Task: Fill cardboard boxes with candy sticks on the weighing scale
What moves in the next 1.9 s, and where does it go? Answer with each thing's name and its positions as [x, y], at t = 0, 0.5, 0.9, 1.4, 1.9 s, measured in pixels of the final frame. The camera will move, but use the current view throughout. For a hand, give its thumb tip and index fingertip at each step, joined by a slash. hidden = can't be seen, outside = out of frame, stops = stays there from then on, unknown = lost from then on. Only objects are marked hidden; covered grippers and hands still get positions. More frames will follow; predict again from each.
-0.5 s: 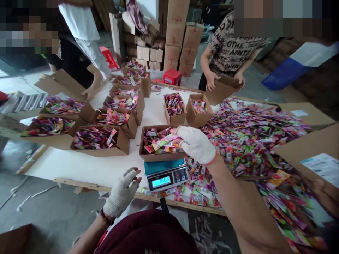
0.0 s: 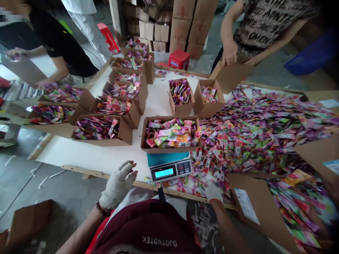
left hand: [135, 171]/[136, 170] [139, 172]/[142, 167] [141, 173]/[144, 169] [128, 171]/[130, 168] [133, 150]/[133, 146]
right hand: [197, 175]/[198, 170] [204, 176]/[205, 172] [207, 135]/[199, 132] [224, 125]/[221, 124] [224, 126]/[221, 123]

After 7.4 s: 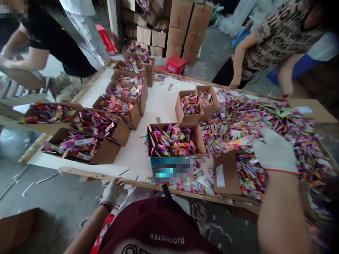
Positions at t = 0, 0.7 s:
right hand: [253, 136]/[254, 129] [201, 132]/[199, 128]

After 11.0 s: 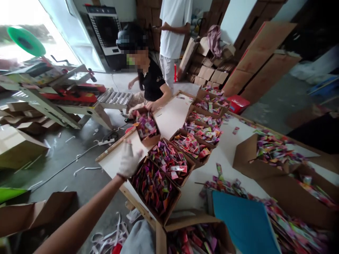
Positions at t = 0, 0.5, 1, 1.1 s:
open cardboard box of candy sticks: [153, 189] [145, 185] [124, 160] [126, 160]
open cardboard box of candy sticks: [171, 161] [164, 155] [143, 137] [144, 137]
left hand: [150, 160]/[148, 149] [151, 161]/[154, 163] [131, 139]/[135, 140] [134, 141]/[138, 140]

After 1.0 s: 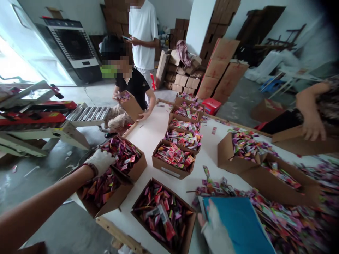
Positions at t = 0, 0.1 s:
right hand: [203, 198]/[208, 187] [200, 190]/[205, 179]

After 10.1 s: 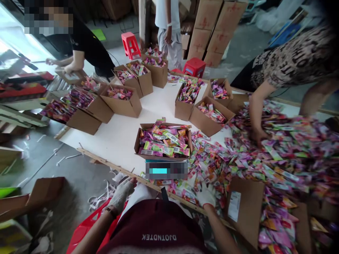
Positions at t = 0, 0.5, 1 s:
left hand: [135, 178]/[136, 179] [136, 179]/[137, 179] [127, 168]/[127, 164]

